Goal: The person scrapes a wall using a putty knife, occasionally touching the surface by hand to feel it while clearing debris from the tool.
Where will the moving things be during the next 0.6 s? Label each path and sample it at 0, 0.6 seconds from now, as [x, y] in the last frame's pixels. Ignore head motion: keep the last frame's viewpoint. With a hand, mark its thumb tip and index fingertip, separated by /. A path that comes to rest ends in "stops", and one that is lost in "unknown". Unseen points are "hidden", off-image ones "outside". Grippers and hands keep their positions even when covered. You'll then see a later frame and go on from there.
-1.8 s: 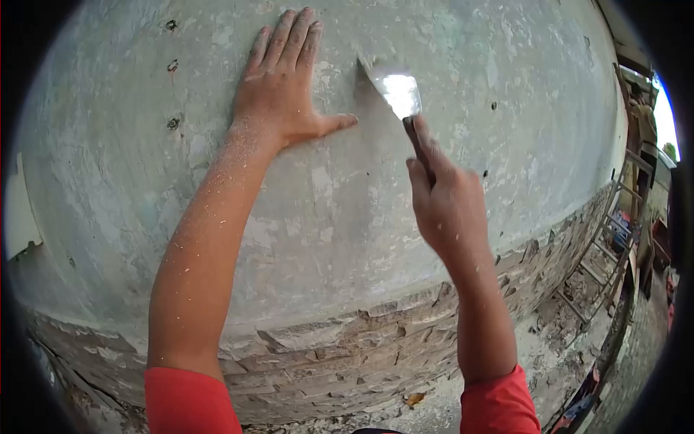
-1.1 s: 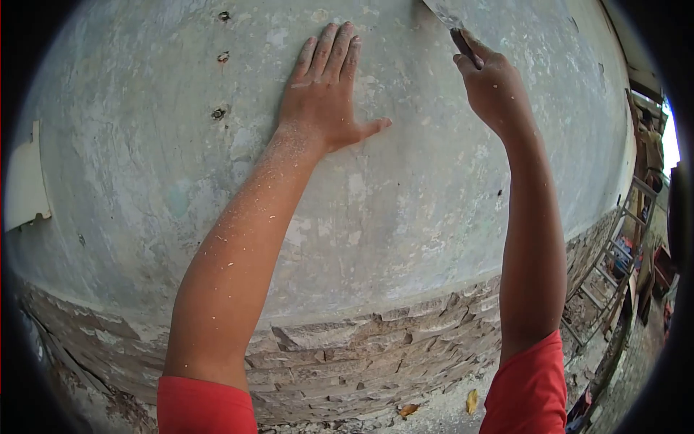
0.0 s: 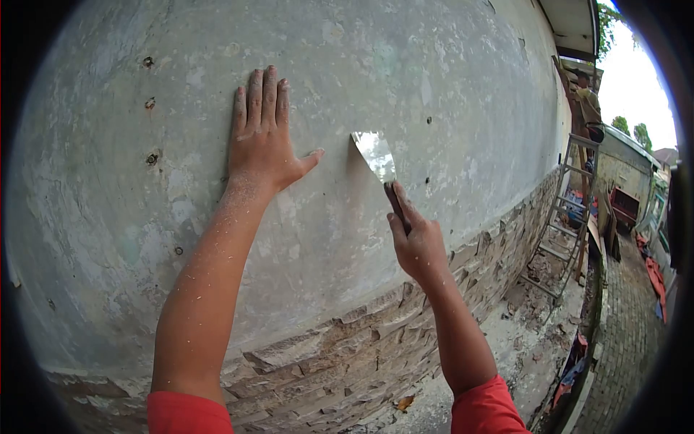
metal putty knife with dark red handle: [386, 177] [438, 225]
left hand: [311, 146]/[282, 78] [367, 215]/[357, 173]
right hand: [392, 219]/[398, 182] [446, 253]/[446, 226]

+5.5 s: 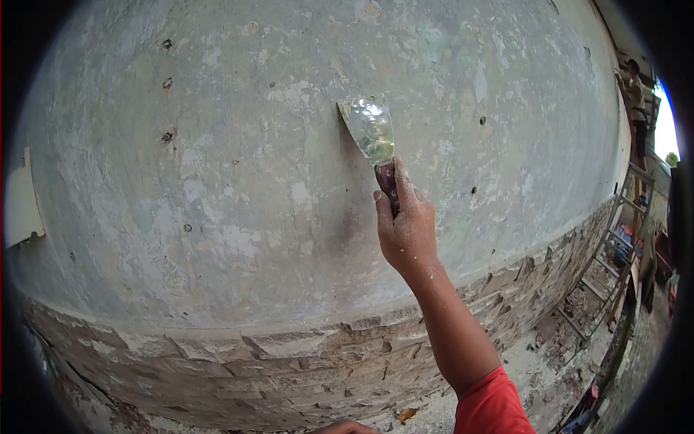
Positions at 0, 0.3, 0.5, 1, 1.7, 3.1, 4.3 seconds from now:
metal putty knife with dark red handle: hidden [378, 153] [378, 158] [377, 162] [413, 175] [468, 148] [453, 210]

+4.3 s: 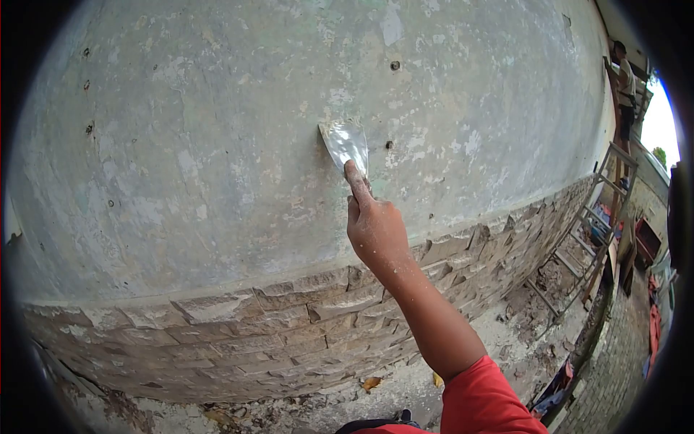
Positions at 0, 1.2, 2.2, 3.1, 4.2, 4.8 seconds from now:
metal putty knife with dark red handle: [354, 167] [361, 165] [455, 180] [485, 176] [528, 165] [545, 150]
left hand: [291, 418]/[281, 412] [311, 148]/[302, 78] [358, 139]/[368, 79] [452, 125]/[465, 94] [463, 119]/[467, 88] [497, 127]/[503, 100]
right hand: [353, 204]/[351, 162] [355, 196]/[356, 160] [451, 190]/[455, 169] [484, 197]/[484, 175] [526, 179]/[529, 163] [543, 162]/[546, 148]

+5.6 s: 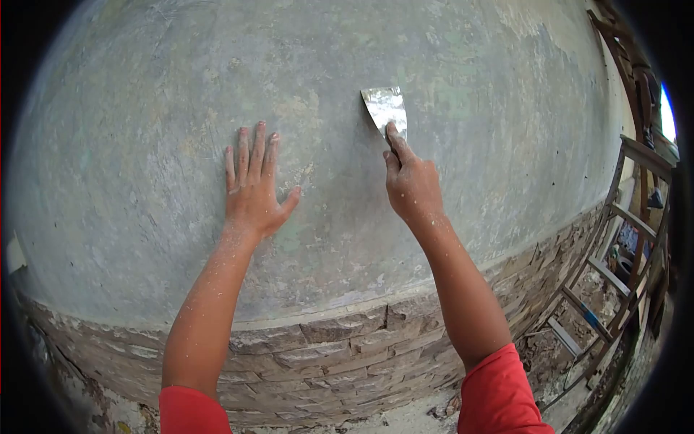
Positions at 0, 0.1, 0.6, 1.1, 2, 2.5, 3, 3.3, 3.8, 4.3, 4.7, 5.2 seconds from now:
metal putty knife with dark red handle: [394, 132] [376, 177] [377, 123] [464, 65] [535, 82] [535, 76] [535, 71] [527, 149] [453, 186] [331, 259] [255, 320] [194, 314]
left hand: [289, 187]/[271, 133] [280, 168]/[257, 115] [279, 136]/[253, 85] [340, 110]/[322, 58] [485, 79]/[483, 40] [487, 73]/[484, 37] [489, 78]/[482, 42] [464, 90]/[459, 49] [338, 159]/[317, 111] [322, 300]/[324, 280] [256, 342]/[272, 354] [200, 332]/[213, 343]
right hand: [388, 159]/[387, 130] [373, 202]/[371, 169] [375, 150]/[375, 121] [463, 74]/[464, 58] [538, 91]/[533, 79] [539, 86]/[533, 74] [538, 82]/[534, 70] [530, 164]/[524, 146] [453, 207]/[450, 177] [322, 278]/[335, 264] [295, 314]/[302, 297] [262, 285]/[276, 257]

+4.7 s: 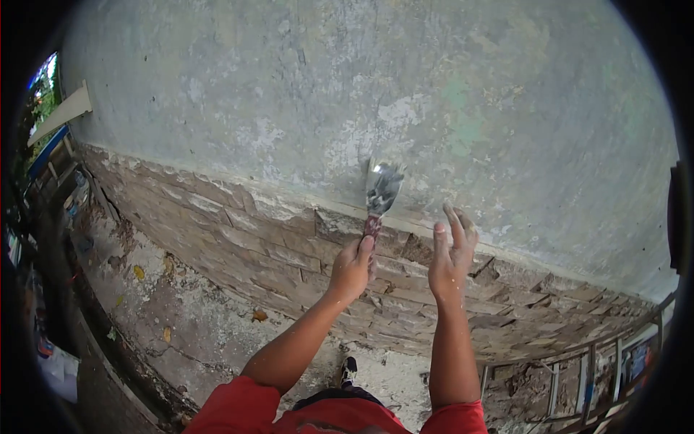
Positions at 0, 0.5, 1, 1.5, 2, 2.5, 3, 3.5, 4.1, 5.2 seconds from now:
metal putty knife with dark red handle: [376, 210] [299, 179] [217, 167] [154, 146] [136, 120] [127, 117] [122, 131] [117, 138] [116, 136] [118, 154]
left hand: [368, 235]/[373, 255] [298, 200]/[306, 218] [212, 180]/[219, 197] [152, 158]/[158, 172] [131, 132]/[137, 136] [122, 131]/[127, 135] [117, 139]/[118, 146] [113, 143]/[113, 151] [112, 141]/[114, 149] [113, 157]/[116, 160]
right hand: [438, 224]/[446, 209] [414, 177]/[441, 155] [276, 156]/[302, 126] [204, 121]/[219, 97] [200, 120]/[216, 100] [139, 130]/[146, 113] unknown

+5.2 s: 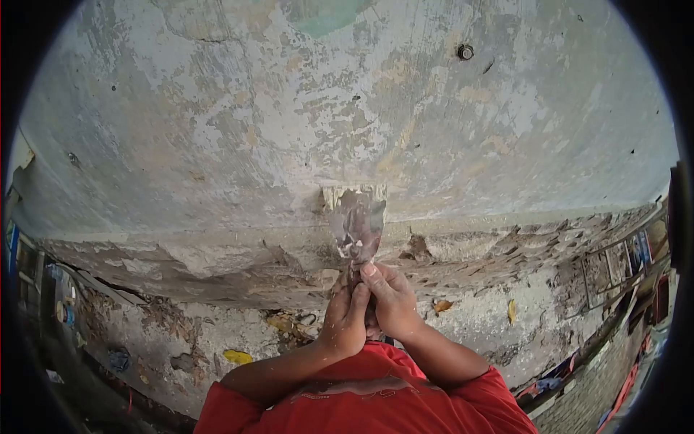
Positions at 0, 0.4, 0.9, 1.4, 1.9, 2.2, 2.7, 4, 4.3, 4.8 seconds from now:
metal putty knife with dark red handle: [357, 254] [327, 240] [305, 247] [293, 246] [260, 198] [240, 189] [220, 245] [250, 232] [246, 226] [244, 222]
left hand: [361, 278]/[373, 278] [327, 278]/[355, 278] [305, 275]/[320, 269] [298, 279]/[304, 251] [257, 251]/[294, 246] [242, 236]/[271, 233] [227, 276]/[228, 245] [252, 259]/[269, 248] [254, 261]/[268, 245] [246, 255]/[250, 222]
right hand: [368, 261]/[348, 278] [334, 245]/[315, 274] [308, 252]/[296, 272] [298, 254]/[282, 256] [264, 213]/[246, 252] [236, 196]/[223, 241] [212, 252]/[209, 269] [250, 230]/[238, 262] [250, 229]/[246, 266] [241, 218]/[235, 250]

